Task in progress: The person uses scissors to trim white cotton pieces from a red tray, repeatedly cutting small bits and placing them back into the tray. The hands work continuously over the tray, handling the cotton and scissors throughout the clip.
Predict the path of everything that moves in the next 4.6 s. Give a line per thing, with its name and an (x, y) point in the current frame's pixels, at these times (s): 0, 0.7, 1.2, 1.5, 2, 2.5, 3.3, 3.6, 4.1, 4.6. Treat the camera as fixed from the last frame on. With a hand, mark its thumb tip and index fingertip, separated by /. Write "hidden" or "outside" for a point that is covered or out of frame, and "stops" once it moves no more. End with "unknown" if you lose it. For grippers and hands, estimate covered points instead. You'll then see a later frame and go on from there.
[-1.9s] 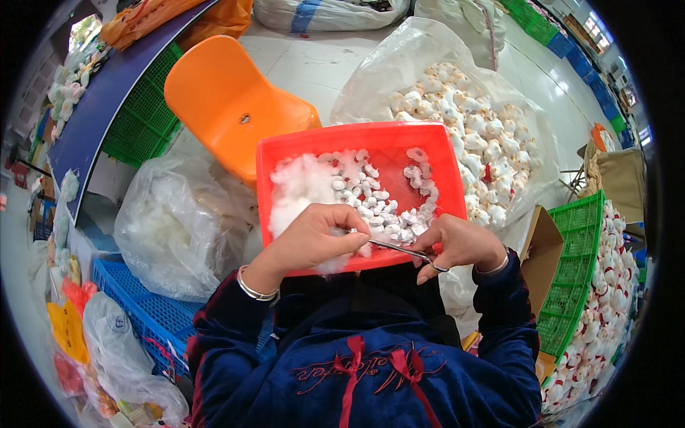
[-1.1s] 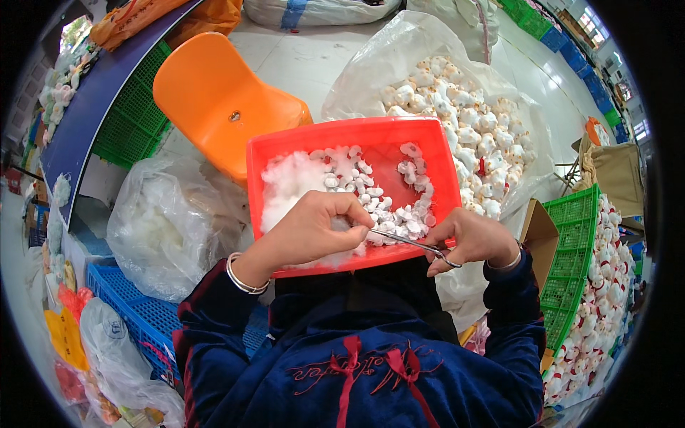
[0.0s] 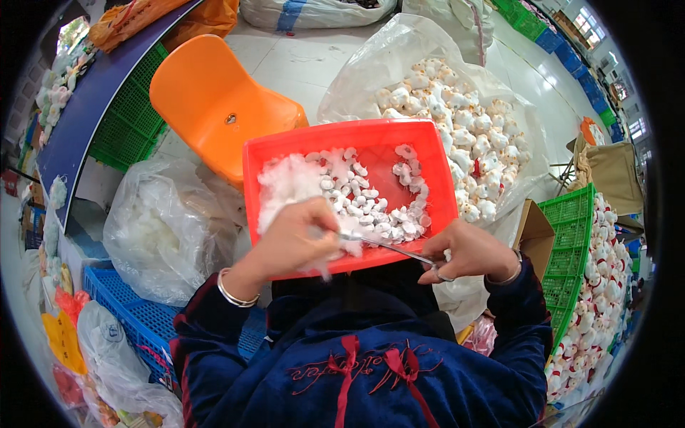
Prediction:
metal scissors: (396, 249) (411, 231) (381, 210) (369, 220) (392, 226) (389, 227) (390, 229) (388, 230) (392, 229) (394, 228)
small white fabric piece: (338, 236) (358, 220) (317, 170) (329, 175) (337, 194) (337, 197) (335, 200) (339, 204) (345, 206) (350, 210)
tuft of white cotton stuffing: hidden hidden hidden hidden (357, 219) (355, 221) (356, 224) (358, 228) (362, 226) (364, 231)
left hand: (331, 236)/(328, 232) (359, 220)/(358, 216) (315, 175)/(328, 172) (321, 180)/(337, 173) (339, 197)/(343, 194) (338, 200)/(339, 204) (335, 205)/(342, 233) (340, 206)/(341, 211) (344, 209)/(347, 210) (346, 221)/(351, 218)
right hand: (424, 282)/(435, 270) (432, 268)/(443, 252) (403, 254)/(402, 217) (393, 245)/(388, 221) (401, 252)/(406, 236) (407, 250)/(405, 234) (403, 254)/(404, 235) (404, 253)/(407, 236) (403, 250)/(405, 233) (407, 250)/(403, 223)

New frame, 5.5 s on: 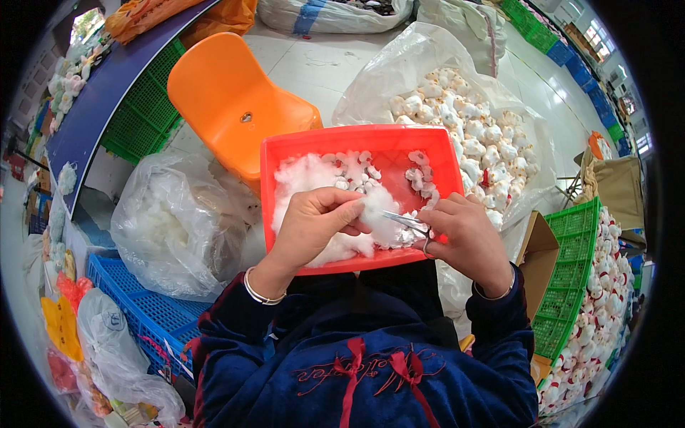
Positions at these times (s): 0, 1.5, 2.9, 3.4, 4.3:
metal scissors: (407, 221) (403, 222) (394, 217) (403, 214) (391, 221)
small white fabric piece: (363, 199) (357, 202) (344, 201) (333, 198) (344, 217)
tuft of white cotton stuffing: (379, 212) (371, 218) (361, 213) (348, 214) (358, 221)
left hand: (356, 205)/(364, 201) (353, 207)/(356, 207) (341, 202)/(346, 200) (334, 202)/(339, 201) (348, 220)/(353, 210)
right hand: (423, 246)/(423, 224) (425, 247)/(419, 222) (428, 242)/(420, 209) (430, 242)/(424, 206) (425, 252)/(418, 211)

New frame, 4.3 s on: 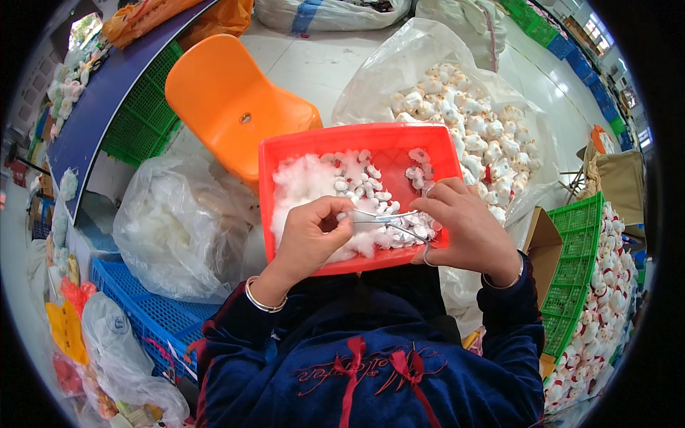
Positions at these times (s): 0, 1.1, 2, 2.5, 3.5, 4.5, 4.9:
metal scissors: (391, 220) (392, 227) (391, 230) (389, 219) (390, 222) (383, 221) (368, 238)
small white fabric piece: (344, 217) (352, 213) (349, 219) (336, 211) (340, 203) (337, 203) (341, 192)
tuft of white cotton stuffing: (358, 220) (360, 220) (357, 227) (351, 212) (350, 206) (342, 206) hidden
left hand: (347, 220)/(352, 210) (346, 213)/(350, 210) (343, 220)/(349, 215) (337, 215)/(341, 204) (334, 205)/(341, 198) (329, 205)/(337, 197) (335, 201)/(338, 189)
right hand: (426, 251)/(418, 210) (418, 248)/(413, 226) (423, 249)/(412, 221) (423, 244)/(414, 217) (414, 248)/(405, 223) (410, 250)/(402, 227) (370, 277)/(376, 266)

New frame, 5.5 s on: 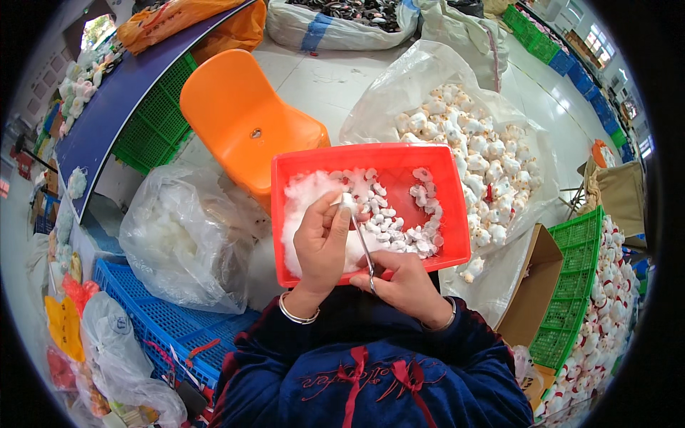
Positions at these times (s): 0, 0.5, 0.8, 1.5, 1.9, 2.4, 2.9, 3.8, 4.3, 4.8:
metal scissors: (363, 244) (372, 224) (367, 222) (375, 228) (381, 222) (379, 236) (383, 229) (380, 228) stops
small white fabric piece: (347, 200) (335, 198) (334, 196) (341, 210) (335, 214) (340, 223) (335, 219) (336, 215) (341, 216) (337, 212)
left hand: (345, 211)/(341, 192) (335, 209)/(334, 198) (335, 207)/(332, 195) (337, 210)/(343, 204) (333, 216)/(334, 208) (338, 223)/(342, 215) (325, 212)/(329, 210) (334, 213)/(339, 208) (346, 222)/(351, 207) (340, 220)/(345, 199)
right hand: (354, 281)/(360, 271) (388, 262)/(397, 227) (382, 259)/(388, 232) (393, 254)/(393, 226) (404, 257)/(407, 216) (400, 262)/(397, 241) (409, 270)/(408, 235) (410, 253)/(406, 229) (397, 265)/(393, 246) (398, 267)/(397, 230)

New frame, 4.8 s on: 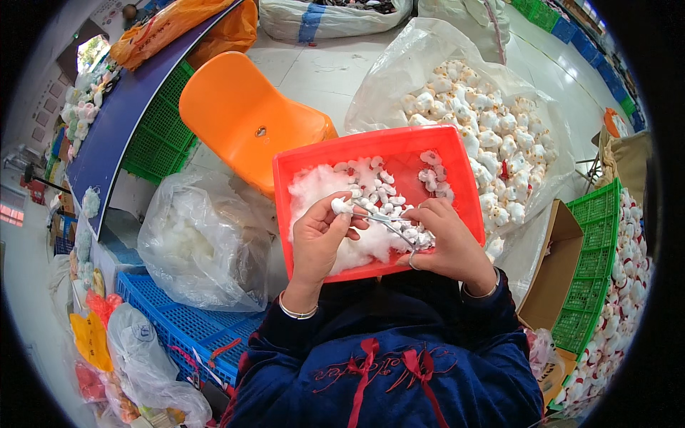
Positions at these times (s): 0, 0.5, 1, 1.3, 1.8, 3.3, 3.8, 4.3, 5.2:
metal scissors: (385, 221) (381, 219) (382, 217) (383, 222) (393, 224) (451, 183) (454, 176) (436, 173) (418, 211)
left hand: (346, 214)/(349, 192) (346, 212)/(347, 187) (348, 209)/(349, 183) (356, 208)/(358, 184) (358, 211)/(360, 205) (376, 233)/(382, 221) (371, 231)/(378, 220) (373, 231)/(380, 219) (357, 211)/(360, 215)
right hand: (409, 257)/(405, 219) (398, 253)/(399, 215) (401, 247)/(399, 218) (397, 255)/(395, 235) (409, 249)/(407, 228) (475, 189)/(476, 188) (485, 192)/(482, 181) (461, 175)/(460, 171) (437, 245)/(435, 217)

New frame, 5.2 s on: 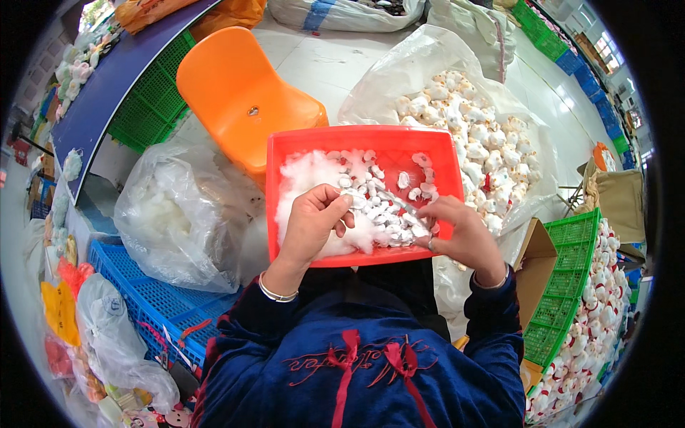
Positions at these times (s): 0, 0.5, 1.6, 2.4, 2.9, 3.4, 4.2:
metal scissors: (406, 208) (387, 221) (389, 238) (391, 240) (387, 241) (408, 232) (404, 225)
small white fabric piece: (376, 186) (353, 206) (357, 227) (355, 228) (346, 229) (306, 211) (357, 211)
left hand: (347, 199)/(348, 204) (350, 203)/(356, 207) (345, 218)/(350, 215) (355, 228)/(359, 228) (353, 237)/(352, 230) (321, 214)/(326, 201) (356, 202)/(349, 224)
right hand: (420, 243)/(421, 216) (404, 252)/(403, 228) (402, 281)/(393, 241) (404, 272)/(404, 246) (404, 274)/(411, 254) (424, 267)/(439, 254) (434, 251)/(443, 238)

